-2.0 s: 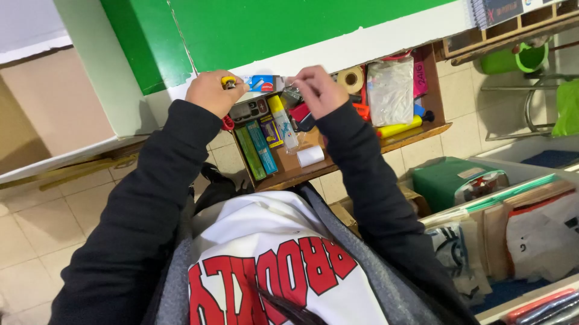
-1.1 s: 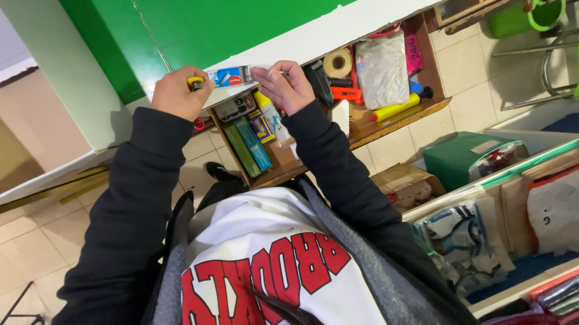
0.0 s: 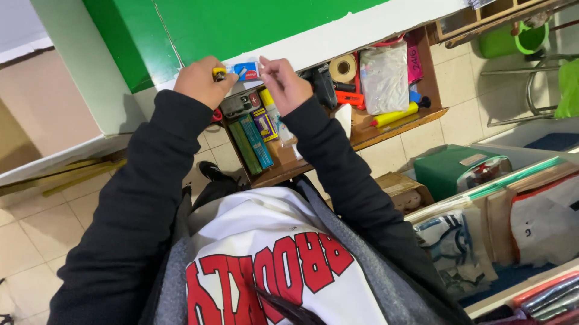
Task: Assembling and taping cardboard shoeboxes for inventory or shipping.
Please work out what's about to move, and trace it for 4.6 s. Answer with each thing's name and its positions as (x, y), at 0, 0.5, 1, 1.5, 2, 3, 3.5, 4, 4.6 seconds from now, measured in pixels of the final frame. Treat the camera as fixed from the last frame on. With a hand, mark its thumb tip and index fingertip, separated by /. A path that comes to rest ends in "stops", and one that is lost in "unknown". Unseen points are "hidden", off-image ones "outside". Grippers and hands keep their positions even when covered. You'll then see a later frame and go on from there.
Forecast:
red and yellow mini stapler: (218, 77) (268, 130) (269, 141) (244, 203) (225, 185) (216, 182) (207, 186) (241, 209) (249, 211)
small blue staple box: (244, 72) (293, 128) (297, 138) (286, 134) stops
left hand: (236, 77)/(221, 75) (283, 132)/(277, 134) (286, 149)/(275, 148) (247, 204)/(253, 191) (229, 186)/(225, 169) (213, 175)/(228, 172) (207, 181)/(226, 168) (244, 195)/(260, 180) (250, 199)/(269, 208)
right hand: (265, 77)/(267, 73) (318, 123)/(316, 119) (315, 132)/(318, 131) (277, 216)/(274, 214) (283, 211)/(275, 207) (274, 225)/(268, 221) (275, 219)/(267, 215) (243, 181)/(239, 170) (263, 164)/(265, 147)

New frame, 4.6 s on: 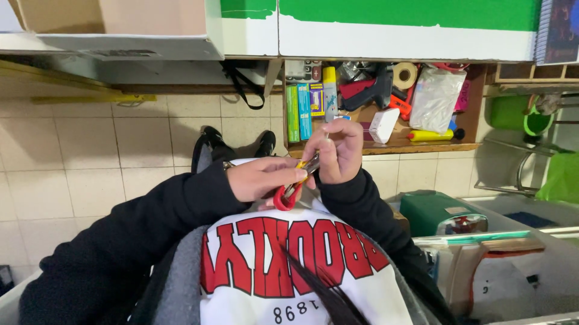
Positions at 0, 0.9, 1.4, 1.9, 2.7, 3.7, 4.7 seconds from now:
red and yellow mini stapler: (293, 185) (291, 177) (292, 173) (299, 140) (283, 141) (287, 142) (291, 148)
left hand: (301, 174)/(311, 189) (296, 167)/(307, 182) (296, 164)/(305, 181) (301, 141)/(290, 137) (284, 133)/(304, 142) (287, 133)/(297, 150) (290, 142)/(296, 159)
right hand: (326, 144)/(333, 129) (316, 166)/(310, 152) (324, 163)/(320, 151) (342, 113)/(312, 101) (325, 140)/(324, 108) (319, 141)/(322, 105) (322, 151)/(320, 139)

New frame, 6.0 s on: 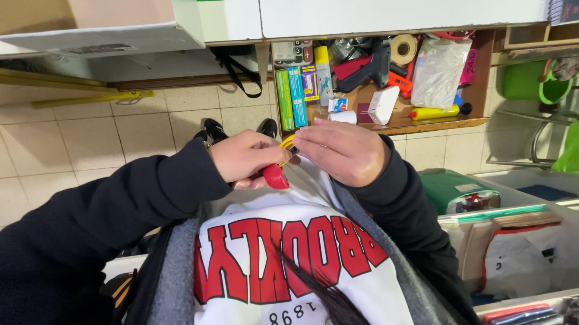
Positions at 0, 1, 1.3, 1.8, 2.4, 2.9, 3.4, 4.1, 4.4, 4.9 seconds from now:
red and yellow mini stapler: (280, 165) (281, 166) (281, 165) (279, 168) (279, 167) (282, 170) (289, 160) (301, 167) (297, 165) (259, 144)
left hand: (285, 154)/(298, 169) (287, 156)/(300, 170) (285, 156)/(299, 169) (283, 160)/(296, 175) (283, 159)/(299, 174) (279, 140)/(292, 176) (279, 145)/(299, 156) (286, 164)/(306, 160) (282, 164)/(302, 160) (245, 154)/(247, 120)
right hand: (312, 152)/(298, 140) (307, 153)/(299, 140) (303, 155)/(300, 136) (311, 158)/(297, 155) (305, 156)/(297, 137) (302, 155)/(296, 135) (313, 166)/(298, 132) (297, 193)/(294, 138) (291, 192)/(288, 128) (267, 158)/(249, 113)

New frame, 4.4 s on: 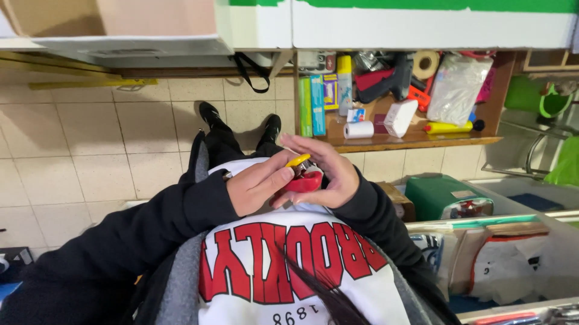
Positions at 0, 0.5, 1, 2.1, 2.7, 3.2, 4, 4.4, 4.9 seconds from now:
red and yellow mini stapler: (303, 174) (269, 152) (234, 140) (294, 84) (312, 103) (256, 99) (255, 92) stops
open grey Nike shoebox: (113, 27) (113, 27) (113, 27) outside outside (95, 7) (110, 25) (109, 23) (107, 21)
left hand: (289, 172)/(308, 169) (254, 161)/(259, 128) (211, 141)/(219, 111) (162, 98)/(174, 62) (156, 107)/(161, 80) (204, 86)/(202, 67) (213, 77)/(210, 64) stops
right hand: (295, 200)/(297, 137) (276, 166)/(262, 122) (247, 153)/(239, 120) (272, 125)/(276, 50) (294, 103)/(297, 78) (249, 87)/(237, 64) (245, 80)/(241, 62) stops

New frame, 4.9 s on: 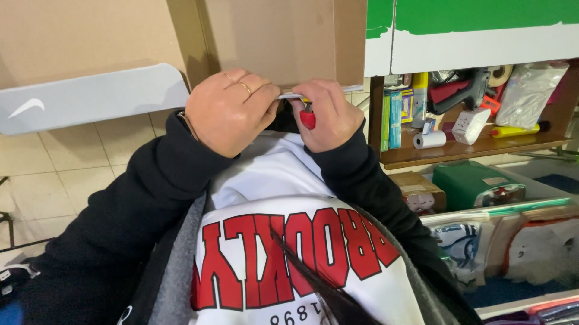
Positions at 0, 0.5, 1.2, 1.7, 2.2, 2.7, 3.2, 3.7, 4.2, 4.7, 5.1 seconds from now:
red and yellow mini stapler: (307, 113) (306, 114) (366, 133) (395, 123) (410, 86) (342, 107) (330, 96) (341, 103) (328, 98) (328, 105) (330, 109)
open grey Nike shoebox: (181, 54) (179, 52) (156, 2) (177, 4) (178, 28) (168, 35) (161, 32) (166, 32) (167, 29) (170, 33) (178, 35)
left hand: (273, 101)/(273, 93) (272, 101)/(274, 92) (215, 110)/(207, 93) (235, 125)/(233, 111) (232, 114)/(227, 97) (226, 112)/(221, 97) (222, 117)/(225, 104) (225, 118)/(236, 104) (233, 118)/(237, 105) (238, 119)/(239, 109) (219, 116)/(220, 107)
right hand: (296, 100)/(299, 89) (297, 101)/(298, 90) (350, 122)/(358, 94) (364, 123)/(384, 93) (408, 83)/(422, 63) (324, 127)/(328, 78) (321, 122)/(328, 69) (340, 117)/(333, 84) (322, 109)/(321, 76) (323, 121)/(333, 94) (328, 120)/(341, 98)

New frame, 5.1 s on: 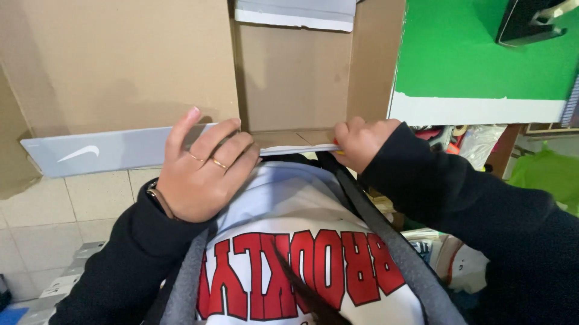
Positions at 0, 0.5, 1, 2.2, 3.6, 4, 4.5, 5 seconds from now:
red and yellow mini stapler: (338, 146) (342, 147) (394, 141) hidden (411, 82) (448, 98) stops
open grey Nike shoebox: (217, 79) (207, 86) (208, 91) (197, 82) (229, 62) (241, 55) (241, 27) (231, 28)
left hand: (250, 158)/(252, 150) (246, 158)/(247, 152) (251, 159)/(248, 155) (252, 165)/(252, 158) (325, 170)/(321, 147) (361, 161)/(362, 151) (272, 193)/(261, 185) (224, 166)/(208, 137)
right hand: (336, 156)/(350, 138) (332, 165)/(352, 132) (367, 160)/(391, 116) (264, 159)/(278, 152) (381, 78)/(407, 55) (397, 82)/(425, 52) outside outside

